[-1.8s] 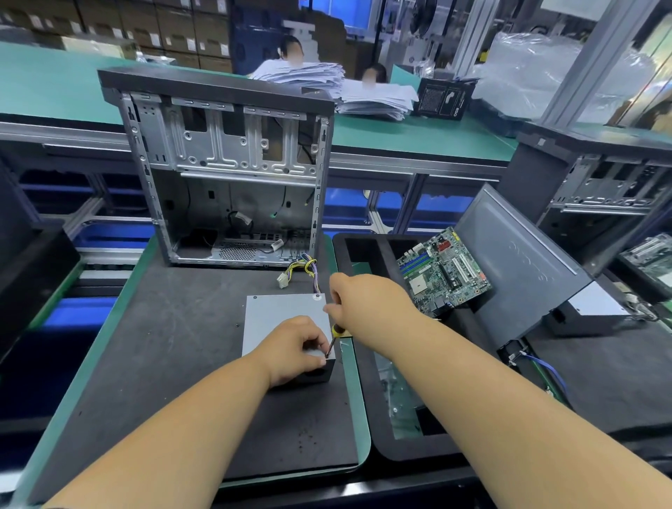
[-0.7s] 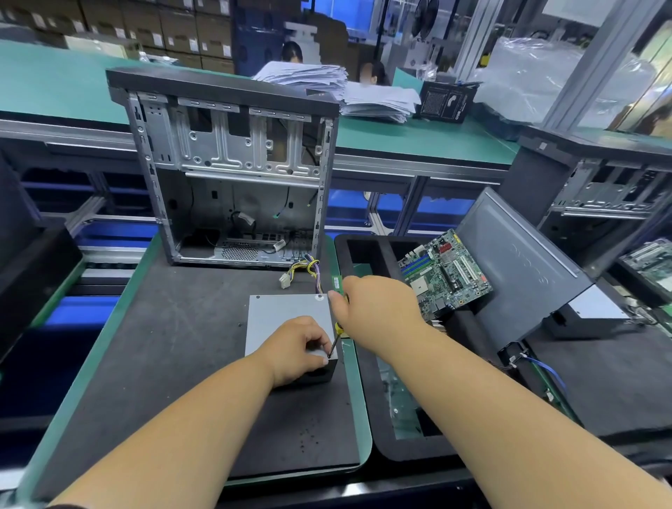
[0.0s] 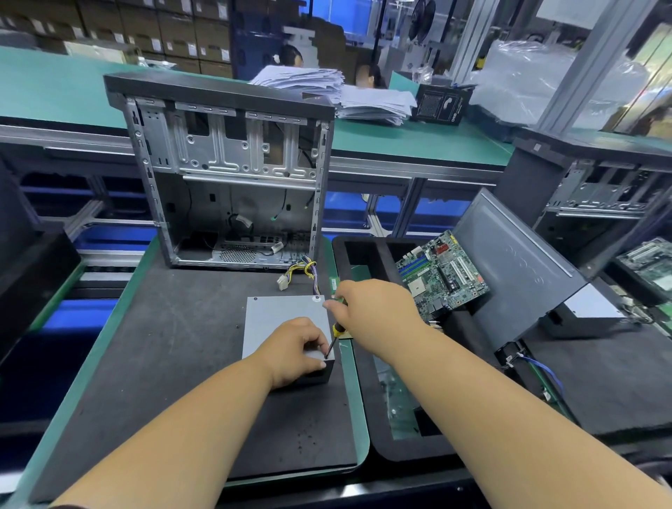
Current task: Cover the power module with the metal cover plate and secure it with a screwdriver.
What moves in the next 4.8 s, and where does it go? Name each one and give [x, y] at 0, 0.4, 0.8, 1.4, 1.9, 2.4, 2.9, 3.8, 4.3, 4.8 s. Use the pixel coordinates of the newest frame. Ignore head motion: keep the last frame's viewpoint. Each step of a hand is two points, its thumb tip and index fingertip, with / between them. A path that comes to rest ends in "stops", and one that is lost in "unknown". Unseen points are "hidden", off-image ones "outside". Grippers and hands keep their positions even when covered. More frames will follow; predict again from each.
yellow and black screwdriver: [338, 329] [337, 328] [334, 328] [336, 330] [335, 330] [337, 332] [335, 333] [332, 327] [335, 331] [327, 298]
left hand: [323, 363]/[325, 353] [329, 359]/[326, 354] [326, 360]/[325, 355] [325, 363]/[328, 355] [322, 364]/[327, 354] [321, 363]/[329, 353] [322, 363]/[328, 354] [322, 364]/[326, 354] [319, 363]/[324, 355] [243, 353]/[248, 337]
right hand: [328, 297]/[340, 294] [326, 295]/[331, 282] [325, 300]/[330, 286] [335, 300]/[331, 294] [332, 304]/[325, 284] [327, 297]/[338, 297] [335, 303]/[327, 298] [328, 306]/[332, 307] [328, 297]/[343, 296] [335, 279]/[335, 288]

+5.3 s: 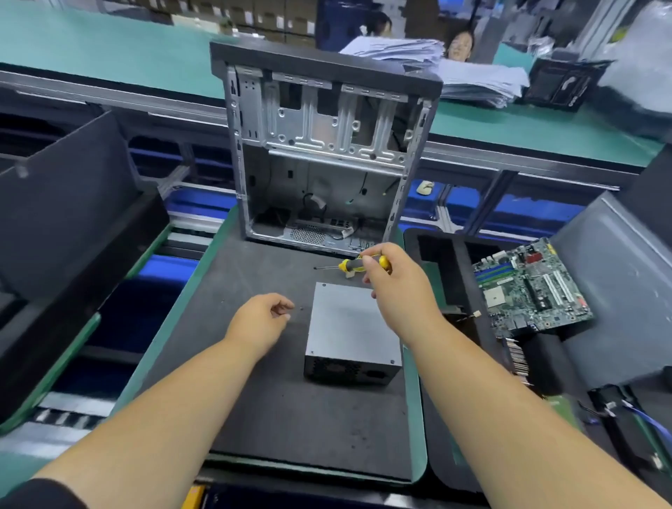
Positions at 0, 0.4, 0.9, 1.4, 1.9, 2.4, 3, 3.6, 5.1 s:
yellow and black screwdriver: [354, 265] [352, 257] [349, 248] [380, 261] [476, 332] [497, 382] [393, 329] [316, 306] [356, 318]
small black screw: hidden hidden hidden [323, 268] [375, 315] [376, 350] [319, 312] [281, 295] [309, 310]
left hand: [284, 316]/[292, 309] [297, 305]/[301, 303] [288, 270]/[287, 276] [318, 261]/[324, 277] [372, 304]/[377, 313] [374, 338]/[380, 350] [319, 307]/[323, 316] [280, 292]/[282, 293] [305, 314]/[310, 307]
right hand: [368, 254]/[360, 259] [363, 250]/[357, 252] [363, 238]/[356, 243] [397, 247]/[390, 258] [500, 317]/[489, 329] [520, 362]/[513, 375] [419, 317]/[407, 321] [333, 299]/[325, 306] [373, 318]/[372, 314]

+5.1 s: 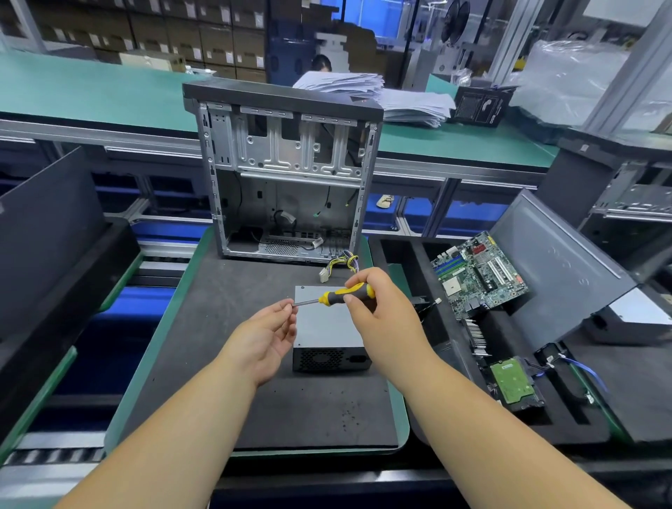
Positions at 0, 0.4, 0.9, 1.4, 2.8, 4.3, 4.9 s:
yellow and black screwdriver: [335, 297] [325, 293] [321, 312] [311, 309] [304, 310] stops
small black screw: [293, 305] [285, 301] [292, 339] stops
left hand: [290, 309]/[294, 302] [280, 304]/[284, 296] [298, 354]/[305, 335] [300, 346]/[300, 342] [295, 346]/[299, 335] [295, 346]/[295, 342] [296, 345]/[295, 340]
right hand: [349, 296]/[347, 291] [343, 291]/[340, 287] [337, 300]/[330, 299] [319, 297]/[314, 294] [294, 279]/[313, 282] [304, 271]/[331, 287] [292, 264]/[326, 289]

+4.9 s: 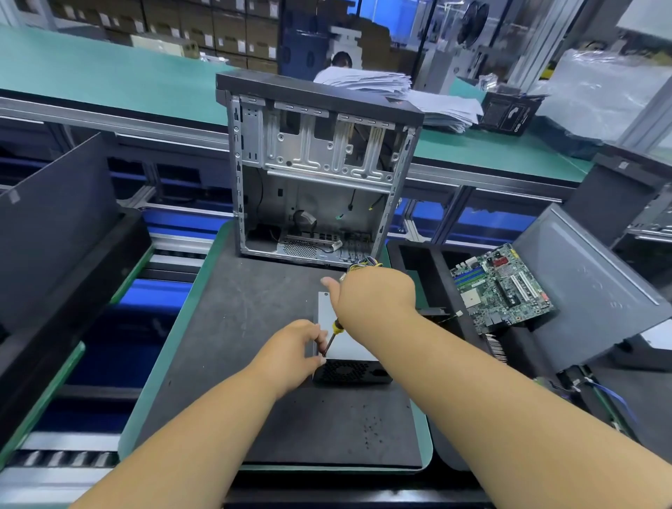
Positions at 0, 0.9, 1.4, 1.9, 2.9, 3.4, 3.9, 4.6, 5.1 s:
yellow and black screwdriver: [338, 327] [335, 331] [334, 324] [331, 321] [339, 326] [332, 320] [333, 318] [340, 322] [414, 307]
left hand: [321, 357]/[321, 353] [321, 358]/[321, 354] [323, 358]/[321, 354] [323, 359]/[322, 354] [325, 357]/[323, 354] [327, 355]/[323, 352] [325, 356]/[322, 353] [324, 357]/[322, 355] [325, 347]/[323, 327]
right hand: [328, 275]/[363, 303] [329, 295]/[350, 300] [329, 304]/[347, 298] [346, 308]/[337, 306] [342, 309]/[356, 300] [331, 303]/[337, 299] [345, 303]/[340, 302] [341, 286]/[365, 302] [433, 309]/[429, 318]

